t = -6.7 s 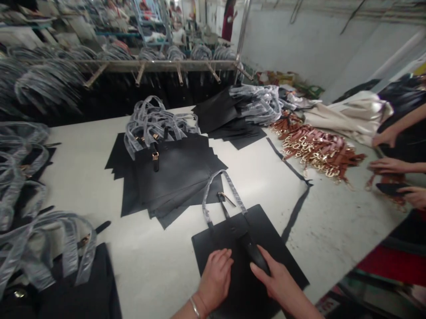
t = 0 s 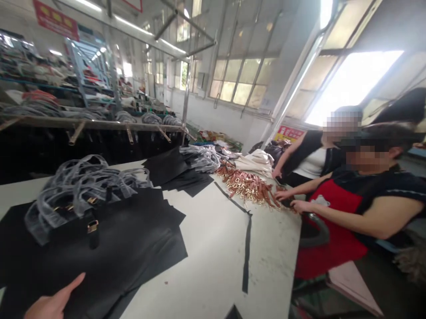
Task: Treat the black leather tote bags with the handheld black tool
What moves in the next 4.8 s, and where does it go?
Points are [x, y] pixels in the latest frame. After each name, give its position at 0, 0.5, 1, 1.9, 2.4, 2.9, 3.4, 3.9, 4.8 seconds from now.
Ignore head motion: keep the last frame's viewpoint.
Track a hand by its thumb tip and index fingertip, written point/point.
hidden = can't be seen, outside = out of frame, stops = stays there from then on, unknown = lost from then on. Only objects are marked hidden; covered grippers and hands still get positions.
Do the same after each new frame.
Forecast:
black handheld tool with hose: hidden hidden [262, 309] outside outside outside outside [257, 318] [212, 254]

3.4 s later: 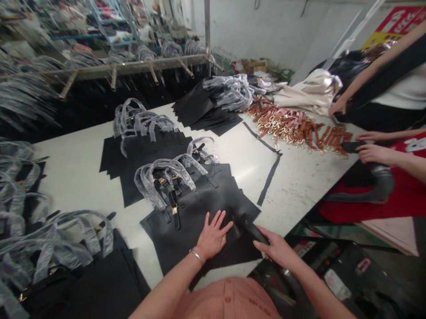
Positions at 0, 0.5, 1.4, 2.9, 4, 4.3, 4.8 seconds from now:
black handheld tool with hose: [254, 231] [262, 216] [231, 176] [227, 188] [214, 204] [211, 210] [193, 221]
right hand: [254, 239]/[251, 225] [260, 222]/[259, 210] [223, 174]/[225, 176] [223, 191]/[225, 185] [213, 210]/[213, 200] [211, 218]/[209, 206] [198, 230]/[194, 216]

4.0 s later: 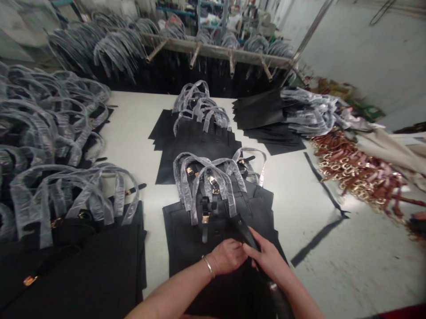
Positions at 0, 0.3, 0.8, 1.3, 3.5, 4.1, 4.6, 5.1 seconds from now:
black handheld tool with hose: [248, 237] [242, 243] [220, 245] [229, 243] [174, 247] [182, 274] [183, 264] [185, 264]
left hand: [245, 257]/[243, 257] [243, 261]/[241, 262] [234, 276]/[233, 277] [241, 280]/[242, 278] [222, 284]/[231, 274] [176, 235]/[180, 234] [180, 235]/[176, 237] [174, 217]/[174, 222]
right hand: [246, 247]/[245, 229] [242, 256]/[239, 234] [225, 264]/[222, 238] [220, 252]/[229, 229] [169, 262]/[179, 236] [178, 295]/[184, 261] [181, 282]/[188, 253] [183, 279]/[190, 251]

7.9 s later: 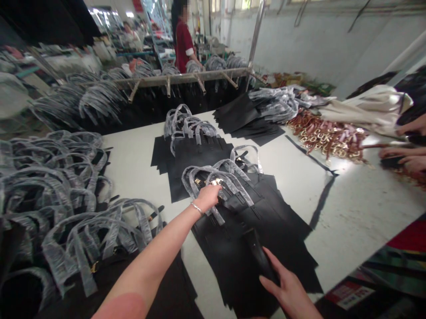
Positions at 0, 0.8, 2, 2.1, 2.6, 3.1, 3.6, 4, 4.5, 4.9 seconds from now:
black handheld tool with hose: [260, 257] [250, 255] [259, 260] [259, 258] [259, 240] [297, 266] [342, 283] [337, 275] [290, 258] [286, 253]
black leather tote bag: [248, 246] [251, 251] [249, 252] [249, 253] [247, 253] [251, 251] [287, 289] [258, 266] [259, 263] [259, 263]
left hand: [216, 197]/[222, 192] [226, 231]/[229, 243] [239, 246]/[238, 242] [240, 247]/[239, 243] [233, 245]/[236, 240] [230, 232]/[227, 227] [264, 232]/[259, 211] [259, 243]/[263, 235] [253, 251]/[256, 238] [253, 251]/[256, 238]
right hand: [264, 274]/[264, 248] [252, 273]/[247, 245] [263, 276]/[257, 251] [260, 270]/[254, 246] [258, 252]/[258, 232] [293, 273]/[293, 254] [340, 291]/[344, 278] [337, 288]/[336, 269] [289, 265]/[287, 248] [284, 260]/[284, 245]

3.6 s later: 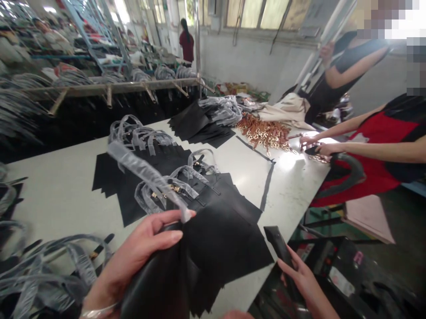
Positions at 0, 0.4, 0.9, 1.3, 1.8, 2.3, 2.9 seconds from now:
black handheld tool with hose: [280, 248] [275, 243] [244, 243] [240, 239] [233, 244] [237, 249] [215, 251]
black leather tote bag: [163, 275] [209, 262] [208, 259] stops
left hand: [187, 229]/[194, 211] [217, 239]/[220, 230] [215, 249]/[217, 236] [215, 248]/[217, 235] [224, 265]/[221, 248] [221, 266]/[222, 250] [221, 275]/[225, 272]
right hand: [277, 256]/[283, 244] [274, 254]/[277, 239] [241, 249]/[243, 235] [238, 247]/[240, 233] [233, 252]/[234, 238] [233, 255]/[233, 240] [213, 260]/[211, 244]

